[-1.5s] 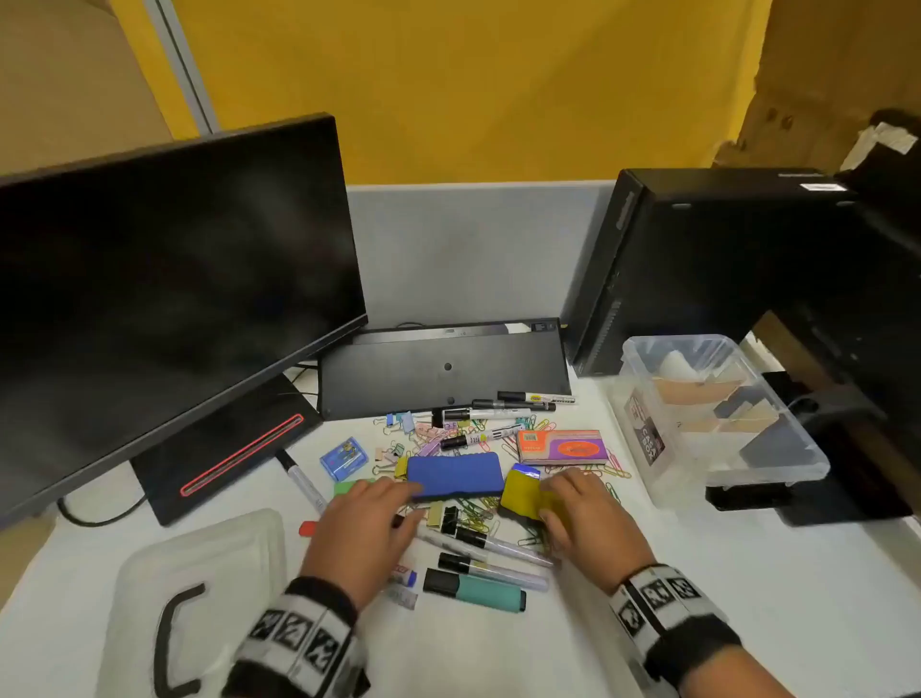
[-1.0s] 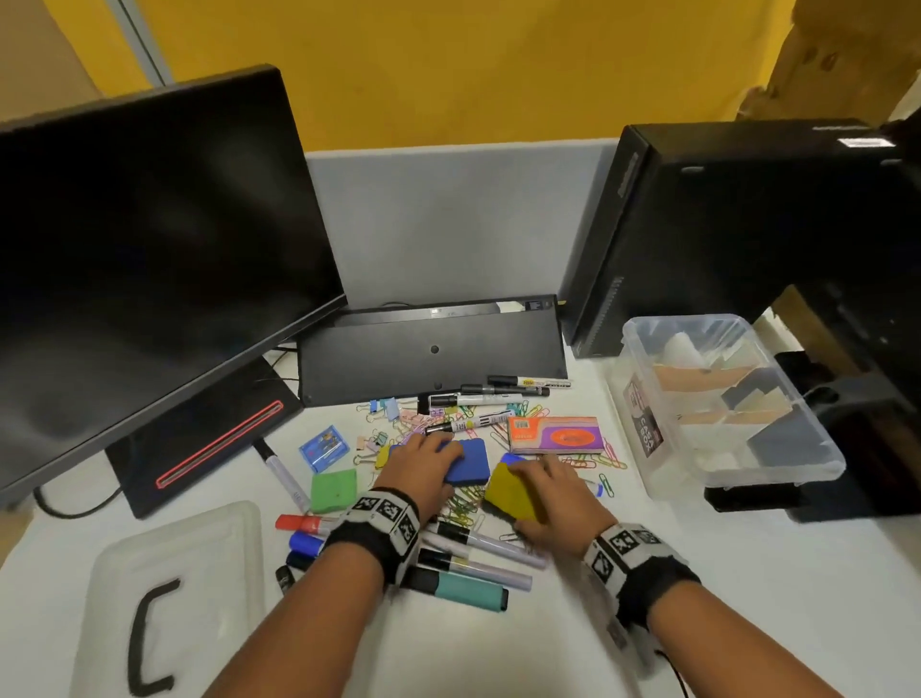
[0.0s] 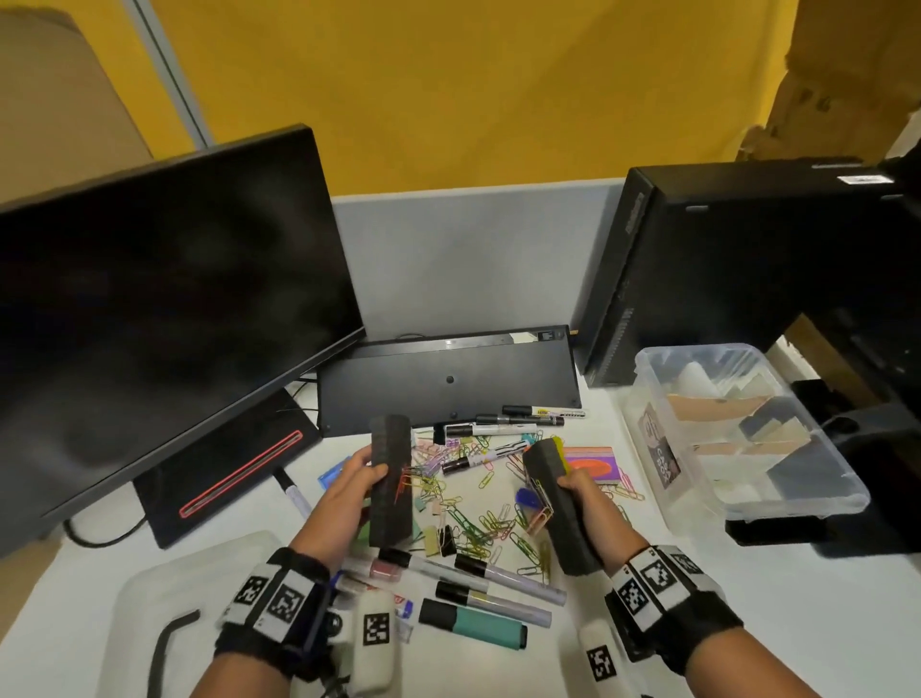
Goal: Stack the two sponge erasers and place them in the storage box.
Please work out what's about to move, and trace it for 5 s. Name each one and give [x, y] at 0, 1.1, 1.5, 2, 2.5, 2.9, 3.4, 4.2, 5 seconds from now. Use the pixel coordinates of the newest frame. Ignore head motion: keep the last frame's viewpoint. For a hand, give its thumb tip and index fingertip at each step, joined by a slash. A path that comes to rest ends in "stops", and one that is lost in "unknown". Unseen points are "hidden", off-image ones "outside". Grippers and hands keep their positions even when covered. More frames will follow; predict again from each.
blue sponge eraser: [390, 479] [436, 461] [421, 463] [429, 467] [434, 465] [437, 463] [432, 466] [444, 481] [406, 468]
yellow sponge eraser: [561, 505] [489, 493] [519, 513] [499, 512] [470, 519] [484, 525] [493, 542] [488, 468] [438, 462]
cluster of colored paper clips: hidden hidden hidden hidden hidden hidden hidden [497, 477] [445, 463]
left hand: [379, 463]/[399, 447] [418, 444]/[445, 455] [404, 447]/[427, 449] [411, 453]/[427, 445] [420, 449]/[443, 453] [424, 445]/[445, 451] [422, 442]/[439, 444] [444, 455]/[467, 462] [420, 437]/[446, 437]
right hand: [560, 476]/[543, 495] [468, 516]/[461, 474] [502, 543]/[506, 500] [481, 544]/[486, 492] [470, 552]/[444, 483] [483, 554]/[463, 483] [490, 568]/[479, 507] [504, 405]/[484, 414] [462, 445]/[458, 426]

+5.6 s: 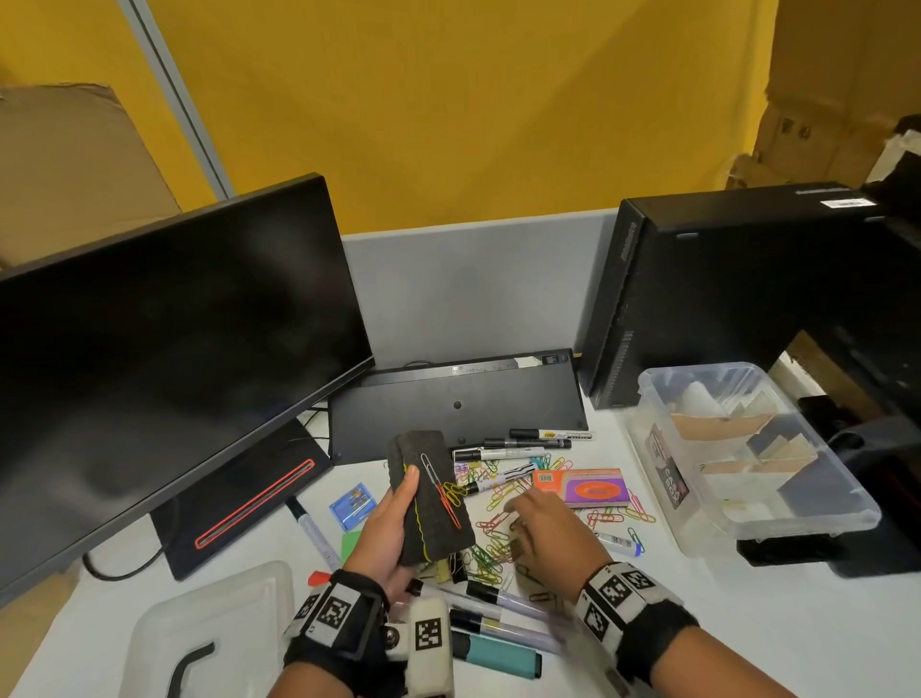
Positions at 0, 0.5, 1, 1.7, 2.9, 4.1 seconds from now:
blue sponge eraser: [401, 496] [413, 499] [421, 503] [428, 508] [361, 536] [418, 530]
yellow sponge eraser: [433, 494] [445, 495] [453, 499] [455, 505] [392, 530] [449, 532]
orange and purple eraser: [581, 488] [581, 488] [581, 488] [581, 488] [569, 487] [815, 424]
left hand: [420, 472]/[439, 468] [430, 470]/[444, 465] [437, 474]/[460, 471] [452, 489]/[454, 472] [390, 515]/[392, 503] [442, 517]/[423, 501]
right hand: [516, 520]/[500, 500] [480, 503]/[476, 504] [469, 494]/[464, 478] [459, 489]/[455, 473] [597, 509]/[591, 464] [836, 434]/[845, 409]

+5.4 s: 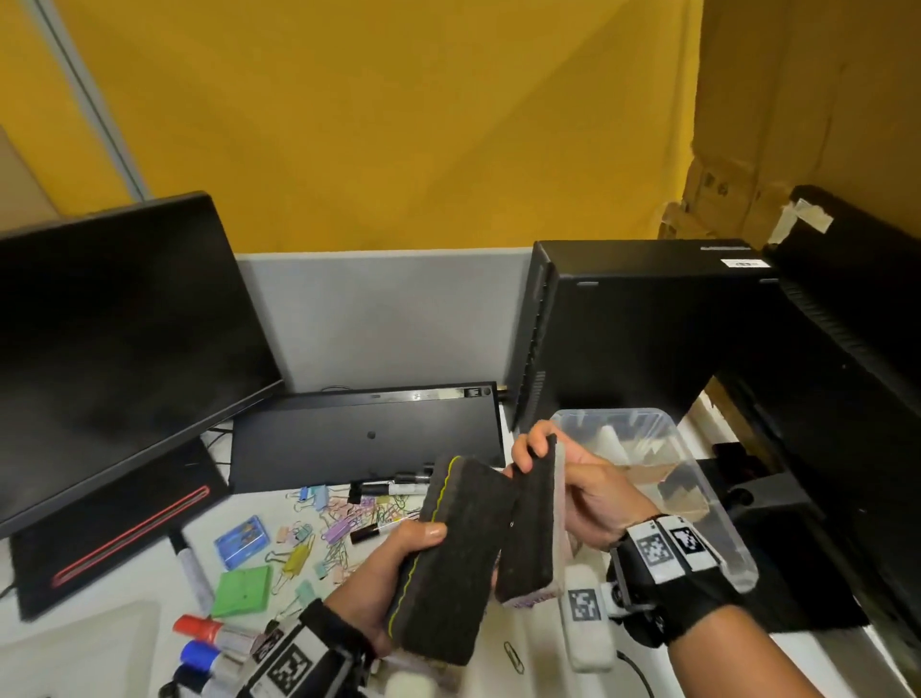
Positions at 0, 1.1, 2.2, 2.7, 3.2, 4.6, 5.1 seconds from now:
blue sponge eraser: [420, 540] [292, 575] [352, 584] [432, 576] [373, 578] [476, 559] [700, 522]
yellow sponge eraser: [453, 558] [323, 572] [376, 577] [468, 578] [657, 522] hidden [638, 569]
orange and purple eraser: [535, 521] [699, 520] [633, 572] [661, 586] [661, 586] hidden hidden
left hand: [451, 579]/[496, 574] [325, 547]/[352, 559] [396, 578]/[388, 543] [464, 602]/[443, 522] [408, 573]/[387, 512] [505, 607]/[470, 516] [618, 559]/[596, 493]
right hand: [523, 470]/[534, 448] [741, 490]/[739, 482] [650, 507]/[644, 524] [494, 533]/[473, 523] [711, 504]/[693, 470] [562, 512]/[550, 520] [739, 502]/[736, 485]

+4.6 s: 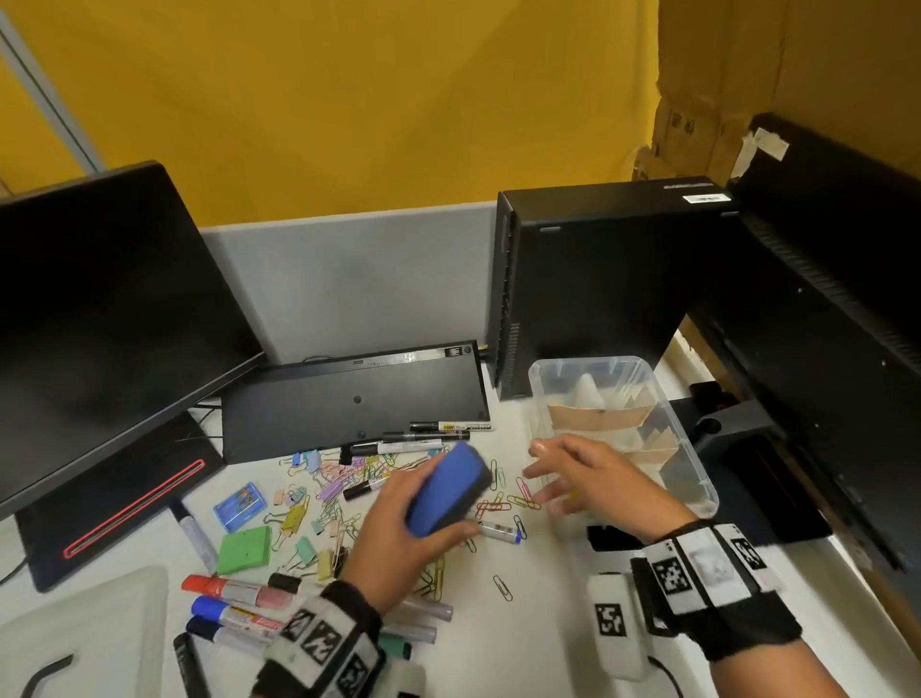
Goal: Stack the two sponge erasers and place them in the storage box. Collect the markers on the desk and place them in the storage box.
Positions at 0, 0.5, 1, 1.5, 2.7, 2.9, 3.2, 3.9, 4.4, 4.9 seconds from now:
blue sponge eraser: [448, 489] [655, 442] [609, 485] [599, 496] [608, 490] stops
white marker with blue cap: [492, 530] [492, 530] [492, 530] [492, 530] [430, 456] [488, 413] [588, 434] [594, 456] stops
white marker with black cap: [380, 479] [380, 479] [380, 479] [380, 479] [380, 471] [376, 467] [370, 482] [490, 444] hidden hidden
left hand: [480, 532]/[447, 458] [591, 488]/[571, 432] [589, 495]/[567, 446] [567, 499]/[547, 442] [368, 485]/[367, 473] [366, 486]/[364, 482] [357, 505]/[362, 491] [473, 475]/[480, 450] [583, 447]/[575, 445] [401, 480]/[410, 463]
right hand: [531, 446]/[523, 455] [697, 423]/[694, 408] [651, 478]/[655, 468] [630, 489]/[635, 481] [447, 470]/[441, 459] [513, 429]/[495, 403] [609, 432]/[599, 408] [658, 465]/[682, 433] [660, 469]/[684, 435] [556, 455]/[551, 419]

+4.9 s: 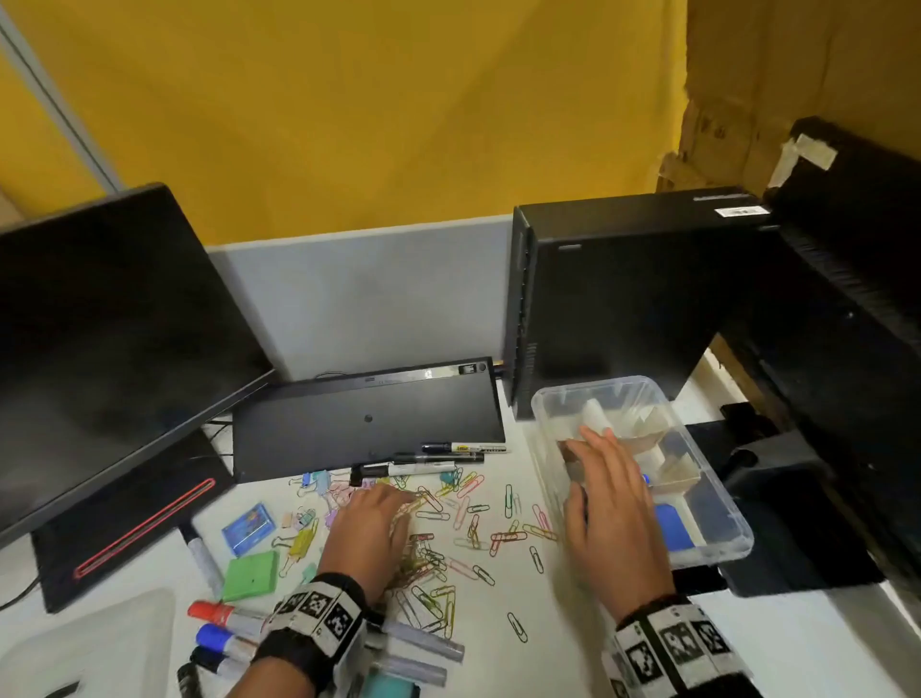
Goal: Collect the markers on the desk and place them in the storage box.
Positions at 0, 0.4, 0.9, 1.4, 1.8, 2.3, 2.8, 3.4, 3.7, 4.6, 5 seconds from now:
black-capped marker with yellow label: [463, 448] [463, 448] [455, 458] [458, 417] [621, 461] hidden hidden hidden hidden hidden hidden
black marker: [439, 458] [439, 458] [439, 471] [417, 481] [423, 510] [449, 519] [547, 474] [608, 470] [613, 483] hidden hidden
slim white marker with black cap: [409, 469] [409, 469] [427, 483] [390, 483] [389, 507] [405, 518] [467, 497] [409, 510] [426, 519] [630, 479] hidden
left hand: [410, 509]/[420, 490] [399, 473]/[411, 440] [398, 478]/[411, 456] [380, 497]/[383, 482] [385, 527]/[390, 498] [414, 537]/[426, 520] [480, 512]/[488, 484] [399, 535]/[419, 529] [414, 542]/[430, 512] [616, 487]/[619, 444] [402, 581]/[421, 558]
right hand: [575, 491]/[569, 450] [469, 468]/[457, 438] [481, 469]/[475, 443] [483, 432]/[473, 412] [673, 464]/[646, 447] [639, 452]/[611, 443] [580, 459]/[571, 460] [619, 457]/[627, 458] [680, 454]/[674, 439] [674, 498]/[697, 461] [653, 506]/[666, 456]

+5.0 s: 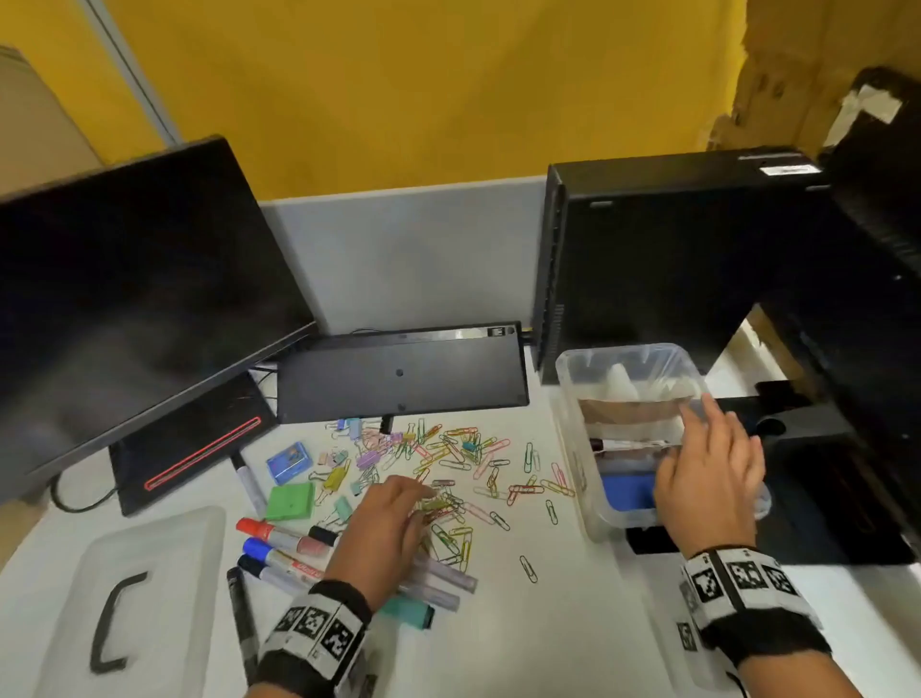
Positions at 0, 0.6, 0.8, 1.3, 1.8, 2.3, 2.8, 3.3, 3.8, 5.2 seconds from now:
pair of grey markers with black caps: [437, 584] [437, 584] [383, 561] [386, 572] [405, 559] [578, 391] [637, 423] [629, 438] stops
red-capped marker bunched with a white marker: [288, 540] [305, 542] [306, 540] [324, 514] [375, 539] [375, 491] [402, 485] [408, 498] [568, 433] hidden
left hand: [422, 511]/[440, 494] [284, 538]/[297, 524] [289, 531]/[303, 517] [294, 520]/[312, 492] [342, 533]/[353, 518] [354, 500]/[355, 497] [376, 500]/[378, 497] [387, 514]/[386, 514] [548, 437]/[546, 429] [409, 503]/[430, 492]
right hand: [670, 464]/[687, 418] [435, 560]/[435, 548] [441, 557]/[441, 545] [423, 597]/[431, 574] [453, 566]/[452, 560] [641, 432]/[627, 410] [669, 439]/[659, 435] [661, 439]/[629, 423] [697, 458]/[728, 427] [665, 462]/[690, 418]

